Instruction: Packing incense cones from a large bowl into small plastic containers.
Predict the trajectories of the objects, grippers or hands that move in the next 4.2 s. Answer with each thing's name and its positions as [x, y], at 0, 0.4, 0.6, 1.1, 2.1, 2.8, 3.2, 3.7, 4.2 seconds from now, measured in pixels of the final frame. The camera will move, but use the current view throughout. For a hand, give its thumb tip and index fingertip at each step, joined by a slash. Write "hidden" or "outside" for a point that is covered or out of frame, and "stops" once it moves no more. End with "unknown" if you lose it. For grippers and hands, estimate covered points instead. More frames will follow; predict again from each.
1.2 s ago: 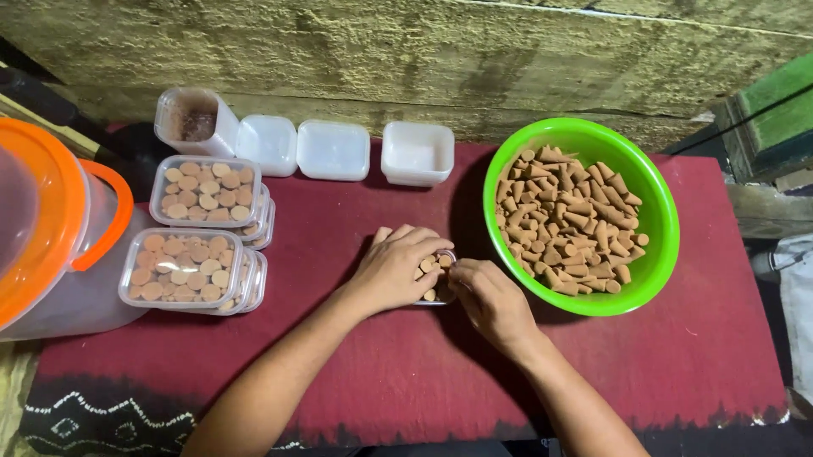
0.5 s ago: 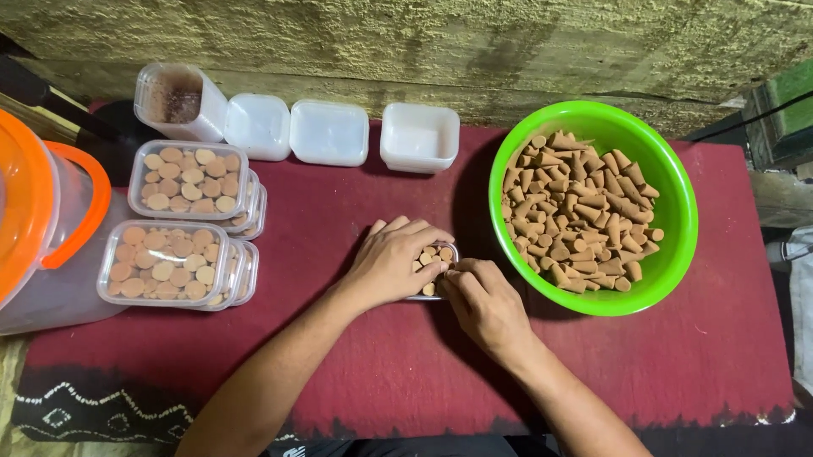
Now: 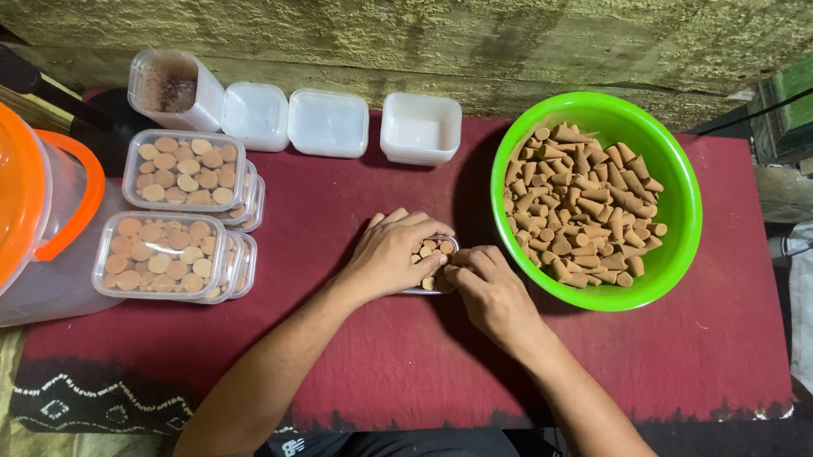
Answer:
small clear plastic container of incense cones, no lid: [423, 264] [423, 266] [422, 266] [423, 265] [427, 265] [426, 211] [414, 220] [413, 225] [416, 227]
left hand: [442, 262]/[449, 236] [438, 277]/[448, 243] [428, 311]/[449, 264] [438, 271]/[456, 258] [444, 260]/[460, 242] [419, 248]/[414, 166] [385, 211]/[397, 181] [384, 212]/[396, 184] [386, 215]/[403, 192]
right hand: [452, 273]/[449, 279] [456, 286]/[456, 270] [460, 277]/[454, 259] [452, 275]/[459, 256] [453, 271]/[455, 256] [458, 208]/[456, 174] [449, 225]/[444, 193] [447, 224]/[436, 190] [451, 221]/[444, 188]

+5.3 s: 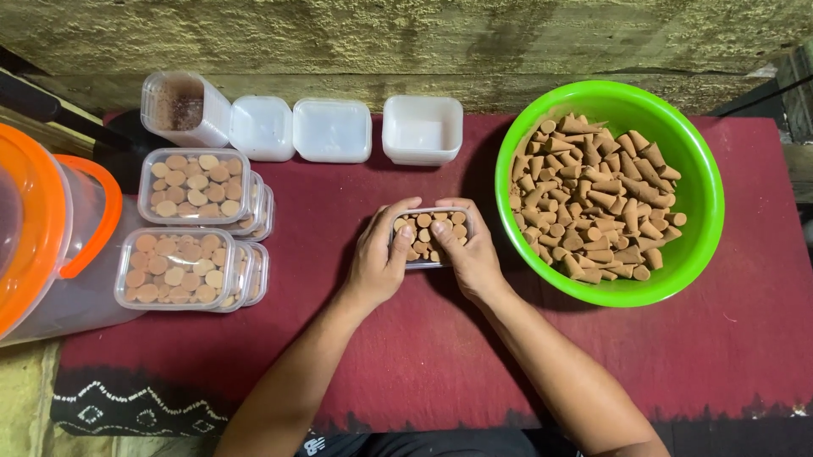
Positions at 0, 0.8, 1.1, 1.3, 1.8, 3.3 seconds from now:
small clear plastic container of incense cones, no lid: [429, 236] [421, 227] [425, 242] [423, 261] [444, 270] [457, 277]
left hand: [404, 227]/[419, 198] [400, 230]/[401, 194] [407, 240]/[421, 213] [402, 251]/[405, 244] [430, 238]/[423, 232] [616, 219]/[621, 207]
right hand: [435, 220]/[440, 199] [436, 238]/[434, 192] [454, 246]/[465, 189] [469, 297]/[459, 259] [663, 219]/[689, 182] [695, 184]/[680, 177]

